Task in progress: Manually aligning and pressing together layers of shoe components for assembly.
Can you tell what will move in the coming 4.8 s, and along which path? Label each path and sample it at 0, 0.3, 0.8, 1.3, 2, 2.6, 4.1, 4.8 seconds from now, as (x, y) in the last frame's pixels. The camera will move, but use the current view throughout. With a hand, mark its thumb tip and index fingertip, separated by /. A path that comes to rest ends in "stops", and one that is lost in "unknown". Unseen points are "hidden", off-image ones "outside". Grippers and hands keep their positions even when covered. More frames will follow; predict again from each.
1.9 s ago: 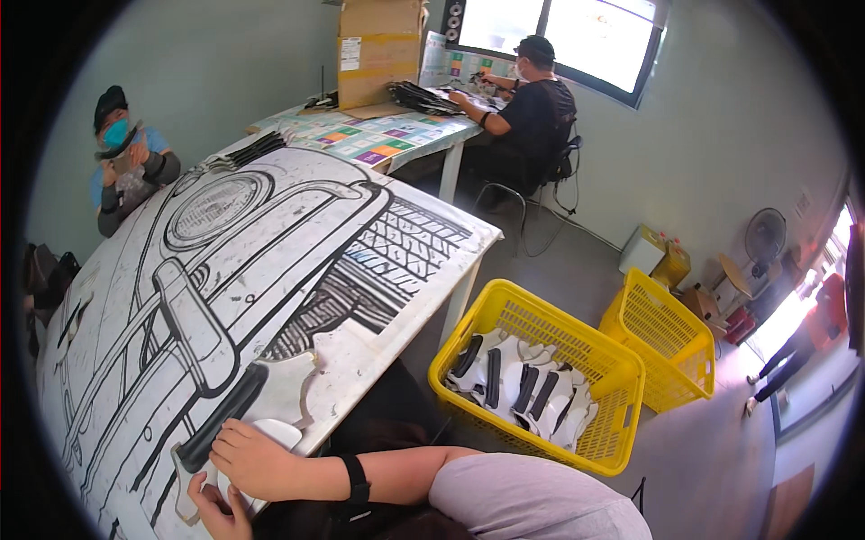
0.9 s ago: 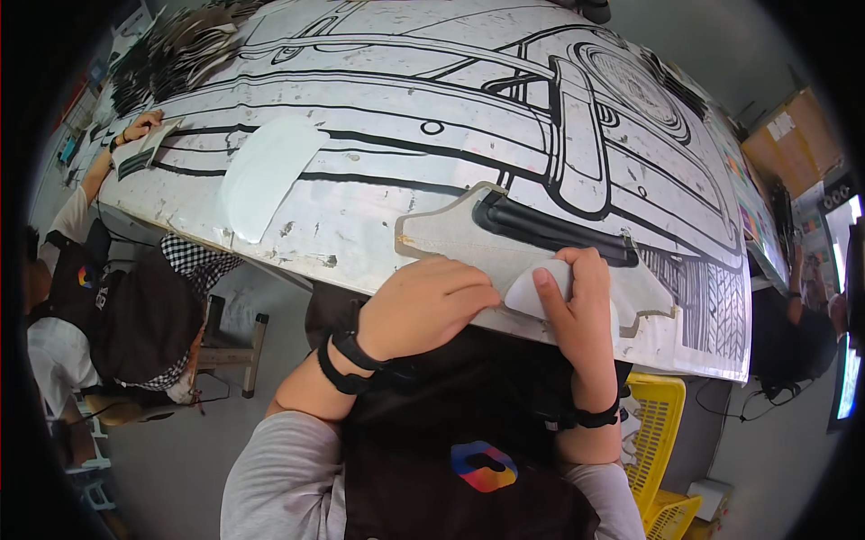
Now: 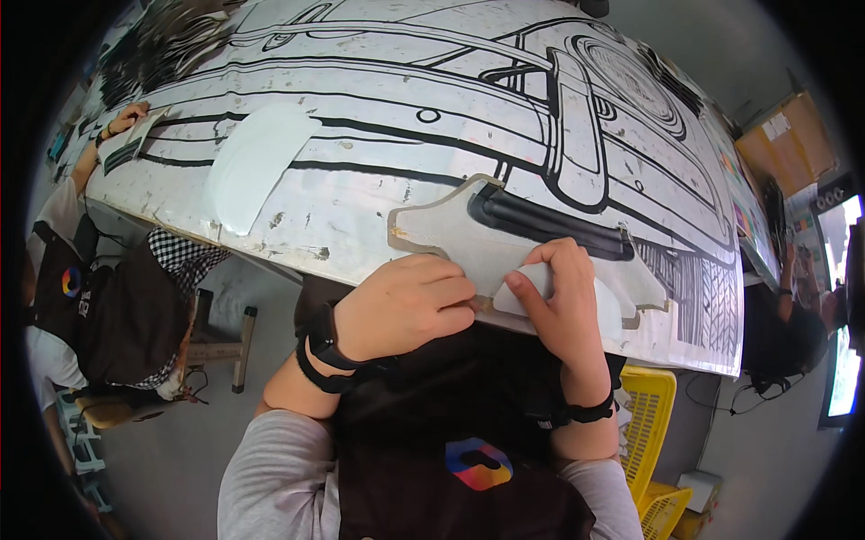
grey shoe upper with black padded collar: (530, 248) (531, 248) (537, 250) (558, 257) (561, 258) (564, 271) (557, 273) (554, 267)
white half-moon reinforcement piece: (554, 297) (556, 299) (559, 299) (572, 293) (578, 302) (569, 315) (575, 316) (546, 298)
left hand: (458, 322)/(456, 316) (457, 322)/(458, 317) (455, 321)/(459, 316) (459, 319)/(478, 309) (588, 338)/(628, 287) (565, 294)/(562, 274) (575, 300)/(583, 288) (516, 340)/(543, 319)
right hand: (510, 280)/(533, 263) (505, 282)/(528, 266) (499, 285)/(521, 266) (489, 283)/(511, 261) (626, 330)/(630, 309) (605, 351)/(612, 345) (614, 362)/(617, 347) (557, 352)/(563, 332)

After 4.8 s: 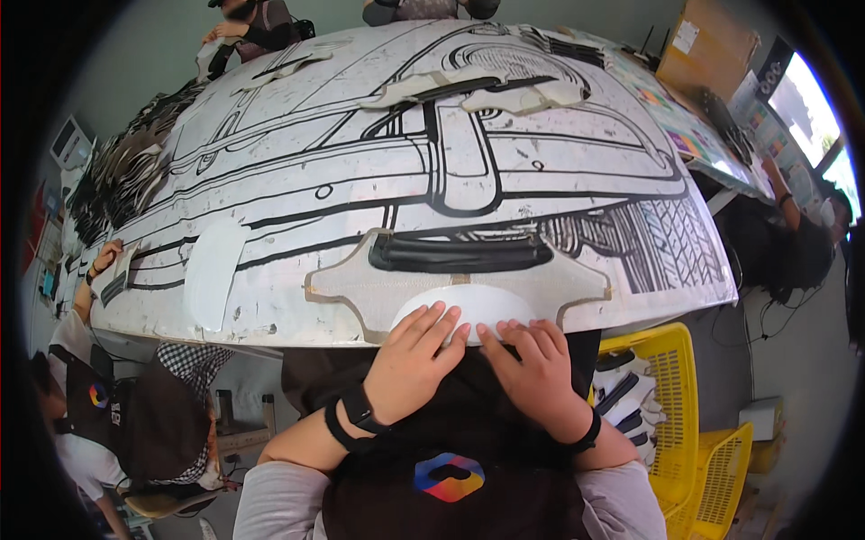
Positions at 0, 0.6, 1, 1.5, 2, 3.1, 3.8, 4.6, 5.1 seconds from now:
grey shoe upper with black padded collar: (459, 279) (461, 292) (447, 129) (428, 43) (475, 71) (447, 111) (449, 118) stops
white half-moon reinforcement piece: (462, 309) (465, 319) (431, 151) hidden hidden hidden hidden hidden hidden
left hand: (448, 355)/(463, 328) (443, 358)/(462, 336) (343, 160)/(355, 129) (422, 172)/(408, 105) (366, 145)/(380, 112) (411, 141)/(420, 124) stops
right hand: (497, 354)/(490, 334) (502, 351)/(491, 331) (463, 193)/(457, 163) (423, 137)/(438, 128) (391, 173)/(408, 126) (541, 115)/(541, 93) (519, 130)/(515, 113) stops

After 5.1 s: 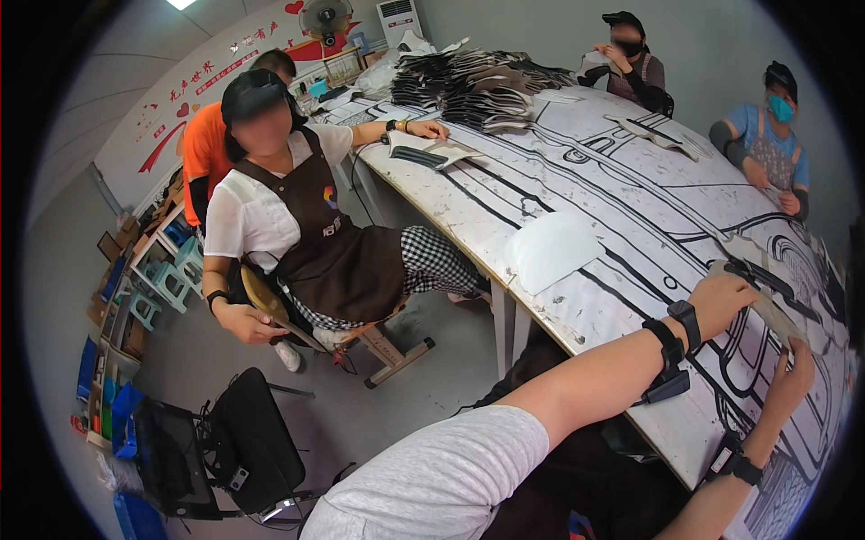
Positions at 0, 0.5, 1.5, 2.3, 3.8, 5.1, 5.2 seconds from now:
grey shoe upper with black padded collar: (769, 313) (770, 314) (772, 313) (771, 308) (810, 303) stops
left hand: (740, 302)/(752, 299) (740, 304)/(752, 298) (741, 303)/(752, 300) (743, 305)/(752, 302) (699, 224)/(696, 207) (706, 228)/(706, 210) (707, 228)/(707, 210)
right hand: (790, 352)/(795, 341) (790, 352)/(795, 341) (792, 352)/(796, 340) (793, 352)/(798, 339) (817, 354)/(822, 363) stops

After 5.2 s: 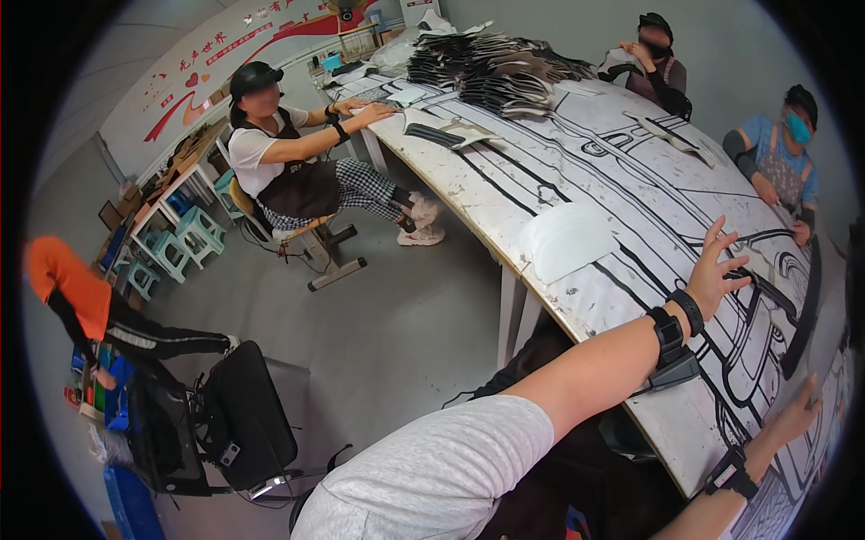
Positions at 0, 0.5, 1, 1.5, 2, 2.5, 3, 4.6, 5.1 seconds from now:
grey shoe upper with black padded collar: (814, 321) (755, 321) (758, 330) (775, 321) (773, 313) (769, 330) (757, 328) (717, 341) (715, 353)
left hand: (722, 235)/(722, 217) (735, 305)/(748, 296) (739, 291)/(742, 284) (704, 226)/(693, 207) (707, 226)/(701, 209) (741, 297)/(748, 263) (726, 292)/(724, 269) (650, 199)/(650, 190) (642, 183)/(635, 168)
right hand: (814, 376)/(814, 384) (778, 361)/(783, 351) (781, 357)/(789, 346) (801, 370)/(803, 369) (799, 365)/(804, 370) (796, 371)/(801, 377) (784, 361)/(795, 366) (725, 392)/(723, 389) (709, 393)/(709, 385)

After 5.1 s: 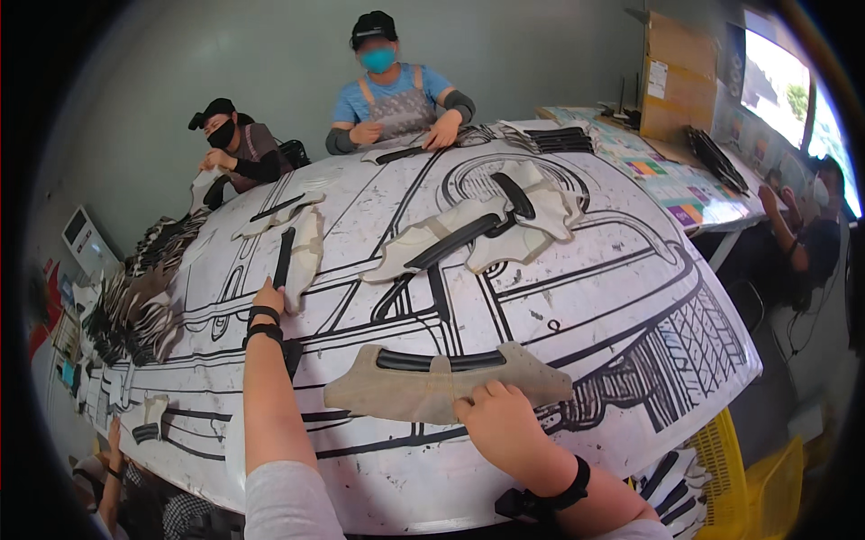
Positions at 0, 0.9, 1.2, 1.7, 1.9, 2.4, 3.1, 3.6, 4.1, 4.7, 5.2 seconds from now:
grey shoe upper with black padded collar: (439, 387) (432, 371) (429, 371) (445, 366) (445, 356) (449, 352) (470, 304) (467, 313) (465, 323) (473, 332) (480, 324)
cream shoe upper with black collar: (299, 254) (296, 366) (92, 313) hidden hidden hidden hidden hidden hidden hidden hidden
left hand: (280, 288)/(267, 279) (312, 340)/(303, 338) (127, 308)/(128, 313) (408, 396)/(398, 349) (398, 379)/(403, 358) (414, 371)/(414, 364) (452, 341)/(433, 309) (459, 349)/(463, 348) (458, 359)/(458, 366) (469, 371)/(461, 378) (418, 366)/(407, 364)
right hand: (474, 418)/(468, 412) (492, 394)/(478, 391) (495, 394)/(477, 389) (482, 378)/(473, 370) (486, 370)/(479, 363) (494, 360)/(473, 345) (520, 317)/(515, 300) (508, 327)/(499, 317) (499, 334)/(504, 341) (482, 381)/(490, 378) (484, 356)/(471, 345)

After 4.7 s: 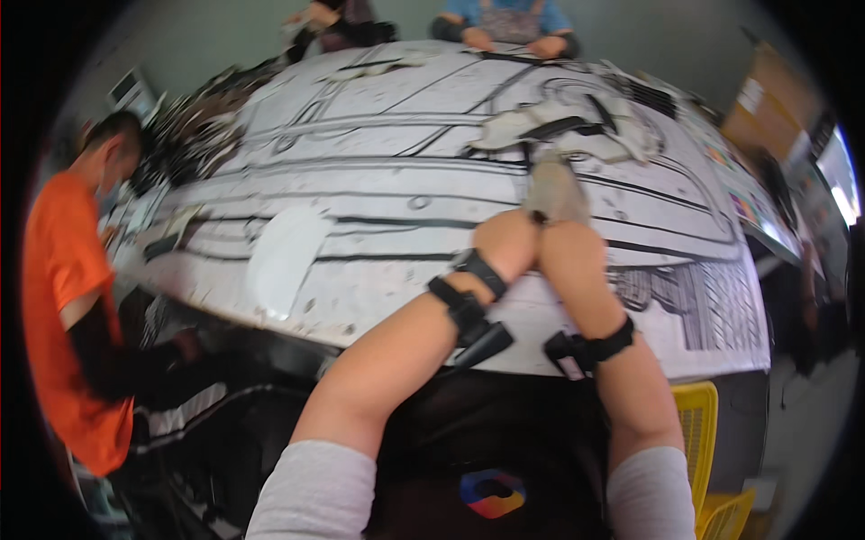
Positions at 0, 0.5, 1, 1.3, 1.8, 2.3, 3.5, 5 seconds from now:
grey shoe upper with black padded collar: (554, 193) (573, 174) (548, 208) (624, 155) (678, 491) (660, 510) hidden hidden
left hand: (540, 226)/(527, 235) (502, 197)/(490, 195) (503, 210)/(507, 196) (445, 151)/(448, 121) (401, 132)/(401, 119) (397, 146)/(393, 128) (450, 153)/(396, 125) (519, 175)/(522, 159)
right hand: (548, 240)/(554, 243) (570, 200)/(564, 182) (593, 219)/(585, 209) (698, 213)/(701, 204) (680, 517)/(681, 513) (631, 539)/outside (624, 174)/(625, 161) (620, 198)/(624, 198)

